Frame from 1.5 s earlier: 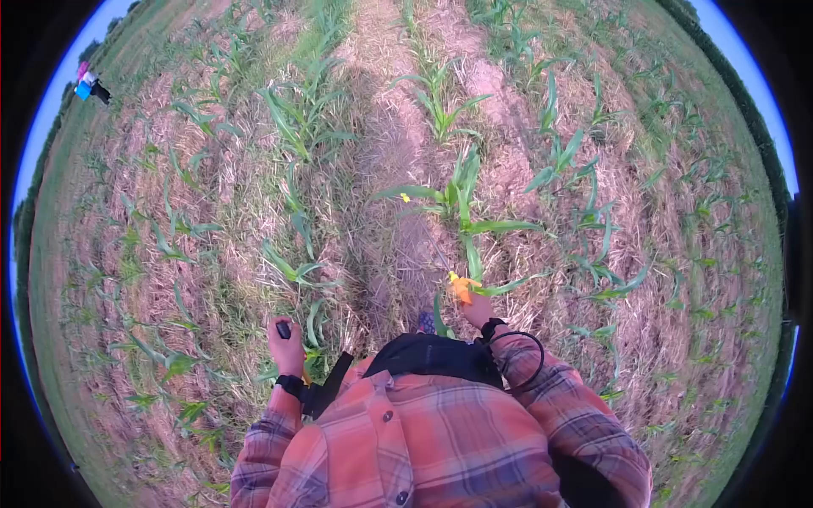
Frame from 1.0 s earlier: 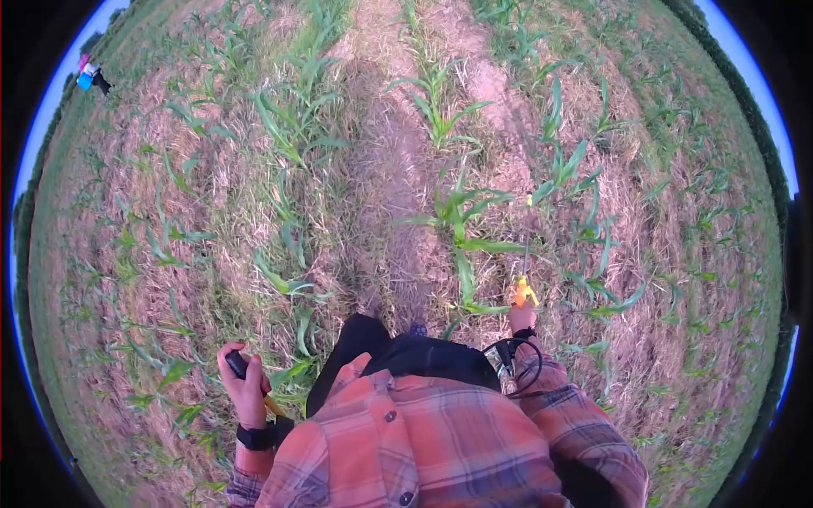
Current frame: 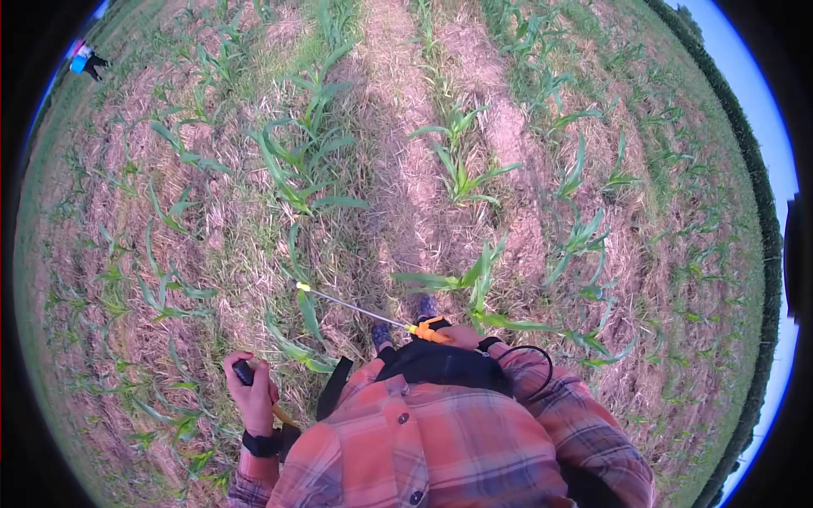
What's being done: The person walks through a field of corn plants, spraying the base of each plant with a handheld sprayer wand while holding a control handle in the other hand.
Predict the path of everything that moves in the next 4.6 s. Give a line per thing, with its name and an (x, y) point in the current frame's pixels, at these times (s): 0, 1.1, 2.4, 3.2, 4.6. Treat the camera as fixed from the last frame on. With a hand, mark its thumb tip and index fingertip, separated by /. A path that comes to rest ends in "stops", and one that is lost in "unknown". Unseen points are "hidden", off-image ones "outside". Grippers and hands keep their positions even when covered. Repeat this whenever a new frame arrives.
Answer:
spray wand with orange grip and yellow nozzle: (373, 315) (549, 193) (399, 111) (524, 98) (412, 27)
yellow pump lever with black handle: (245, 375) (316, 172) (322, 94) (358, 12) (343, 10)
left hand: (261, 363)/(249, 357) (336, 169)/(321, 158) (330, 95)/(326, 91) (367, 16)/(360, 10) (348, 11)/(346, 8)
right hand: (438, 346)/(436, 339) (540, 233)/(543, 238) (440, 138)/(438, 139) (520, 125)/(524, 128) (441, 38)/(440, 41)

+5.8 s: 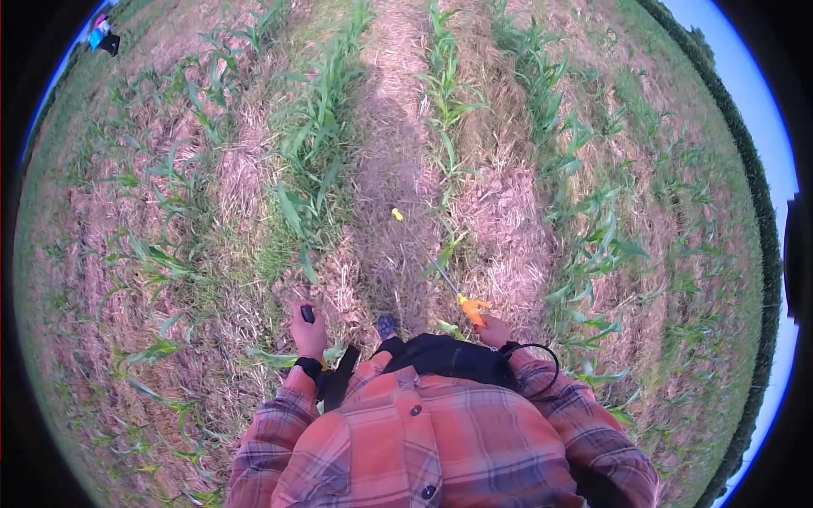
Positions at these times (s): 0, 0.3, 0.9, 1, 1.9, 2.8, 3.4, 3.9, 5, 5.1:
spray wand with orange grip and yellow nozzle: (440, 269) (381, 284) (453, 192) (479, 187) (491, 144) (436, 81) (514, 83) (465, 58) (458, 32) (471, 34)
yellow pump lever with black handle: (307, 315) (261, 324) (312, 207) (321, 188) (310, 105) (336, 38) (353, 25) (335, 12) outside outside
left hand: (317, 312)/(312, 306) (278, 317)/(268, 310) (324, 205)/(318, 200) (333, 189)/(328, 183) (323, 104)/(316, 98) (345, 39)/(341, 36) (362, 27)/(358, 25) (343, 13)/(340, 11) outside outside
right hand: (477, 323)/(479, 320) (443, 324)/(441, 317) (477, 243)/(479, 244) (492, 238)/(493, 240) (496, 180)/(496, 185) (461, 109)/(463, 114) (509, 104)/(509, 106) (469, 76)/(472, 82) (466, 45)/(468, 50) (475, 46)/(476, 50)

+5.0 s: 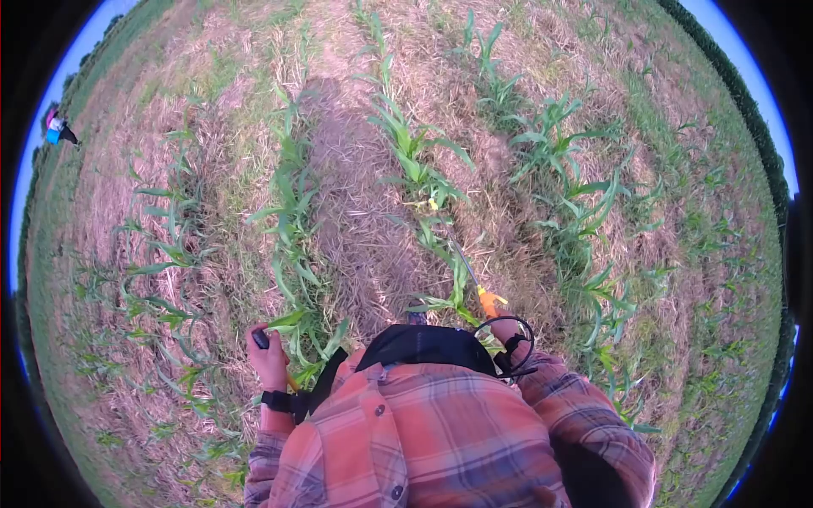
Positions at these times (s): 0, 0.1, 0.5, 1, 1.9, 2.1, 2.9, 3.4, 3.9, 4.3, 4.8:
spray wand with orange grip and yellow nozzle: (465, 260) (487, 254) (532, 224) (426, 163) (386, 120) (428, 104) (428, 75) (325, 57) (370, 46) (426, 26) (383, 27)
yellow pump lever with black handle: (262, 340) (264, 330) (259, 285) (234, 227) (245, 131) (256, 107) (247, 75) (238, 69) (259, 33) (267, 26) (257, 20)
left hand: (274, 333)/(266, 327) (277, 323)/(270, 317) (271, 279)/(264, 274) (245, 221)/(240, 217) (257, 127)/(253, 125) (267, 104)/(263, 102) (257, 73)/(253, 71) (246, 66)/(242, 65) (267, 32)/(264, 31) (275, 25)/(272, 24) (264, 19)/(261, 19)
right hand: (486, 317)/(489, 314) (499, 309)/(501, 308) (523, 271)/(524, 275) (447, 212)/(449, 214) (418, 152)/(422, 154) (445, 138)/(447, 141) (434, 102)/(434, 104) (355, 62)/(358, 66) (388, 59)/(392, 61) (425, 44)/(425, 46) (391, 41)/(393, 43)

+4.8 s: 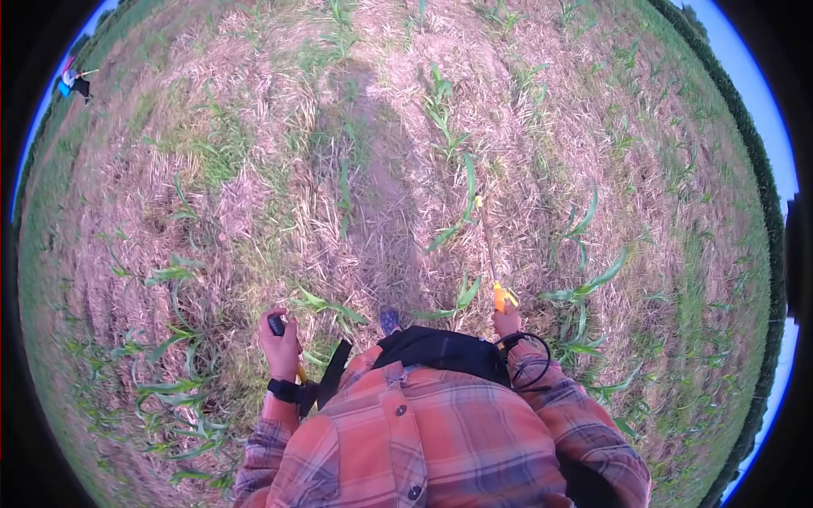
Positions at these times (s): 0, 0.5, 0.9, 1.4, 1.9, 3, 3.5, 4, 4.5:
spray wand with orange grip and yellow nozzle: (490, 258) (375, 238) (426, 183) (535, 163) (479, 110) (444, 62) (513, 59) (428, 30) (356, 14)
yellow pump lever with black handle: (277, 326) (259, 279) (291, 192) (313, 145) (292, 104) (331, 29) (334, 23) (310, 12) outside
left hand: (293, 321)/(285, 314) (274, 274)/(266, 267) (306, 188)/(299, 181) (326, 144)/(320, 138) (304, 102)/(299, 99) (341, 30)/(336, 28) (343, 24)/(338, 21) (318, 12)/(315, 11) outside
right hand: (498, 312)/(498, 313) (431, 281)/(431, 275) (462, 233)/(463, 232) (527, 205)/(526, 206) (482, 146)/(487, 151) (464, 89)/(465, 90) (518, 82)/(522, 84) (446, 45)/(449, 47) (395, 16)/(394, 18)

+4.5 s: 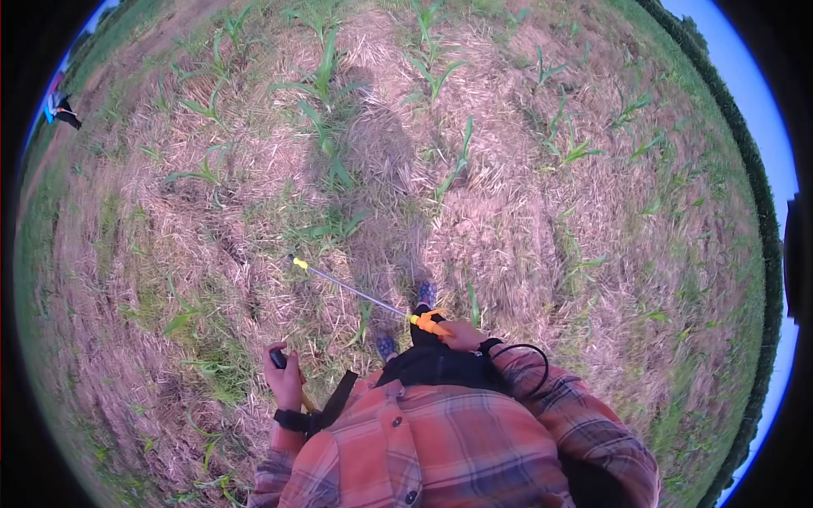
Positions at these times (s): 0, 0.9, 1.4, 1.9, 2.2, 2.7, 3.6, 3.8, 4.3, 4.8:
spray wand with orange grip and yellow nozzle: (370, 300) (555, 170) (480, 130) (361, 112) (369, 88) (463, 58) (428, 15) (384, 8) outside outside
yellow pump lever with black handle: (280, 359) (321, 175) (307, 125) (282, 101) (284, 80) (326, 21) outside outside outside outside
left hand: (293, 354)/(285, 347) (335, 174)/(329, 167) (320, 125)/(315, 120) (296, 100)/(289, 96) (298, 78)/(292, 76) (337, 23)/(333, 20) outside outside outside outside
right hand: (441, 338)/(439, 330) (567, 217)/(570, 213) (508, 170)/(509, 169) (430, 126)/(427, 127) (425, 103)/(425, 106) (488, 83)/(489, 84) (451, 27)/(454, 29) (418, 14)/(419, 17) (417, 6)/(417, 8) (503, 7)/(505, 9)

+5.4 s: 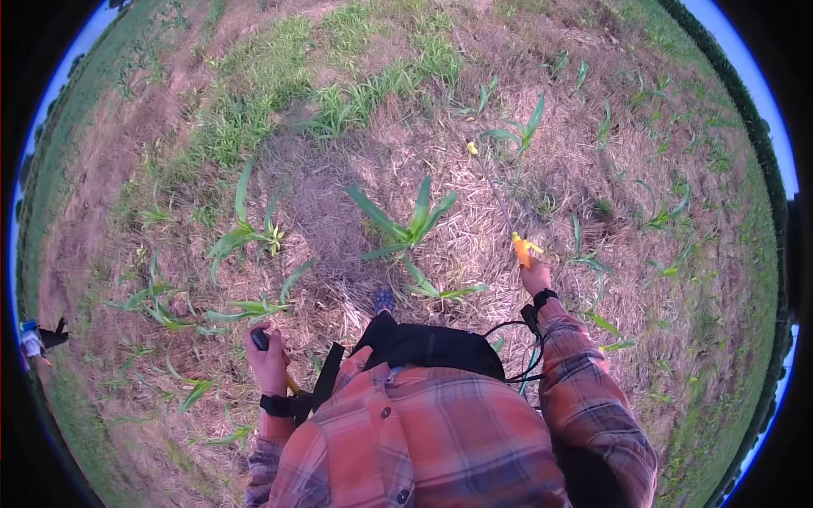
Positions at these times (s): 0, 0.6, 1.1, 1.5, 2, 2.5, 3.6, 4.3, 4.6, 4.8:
spray wand with orange grip and yellow nozzle: (500, 207) (354, 235) (522, 215) (629, 299) (613, 229) (593, 165) (640, 271) (626, 116) (647, 141) (671, 177)
yellow pump lever with black handle: (262, 340) (240, 266) (337, 159) (463, 101) (530, 101) (561, 82) (627, 91) (615, 63) (635, 63) (653, 72)
left hand: (275, 331)/(269, 327) (256, 261)/(252, 255) (352, 160)/(349, 154) (474, 108)/(470, 103) (536, 112)/(536, 107) (568, 93)/(566, 86) (630, 99)/(630, 96) (619, 70)/(618, 68) (638, 67)/(636, 67) (656, 77)/(654, 76)
right hand: (524, 265)/(526, 260) (417, 272)/(415, 269) (523, 279)/(529, 272) (620, 351)/(626, 348) (597, 268)/(596, 271) (592, 208)/(587, 215) (617, 267)/(612, 270) (634, 141)/(631, 145) (648, 159)/(646, 162) (663, 185)/(661, 189)

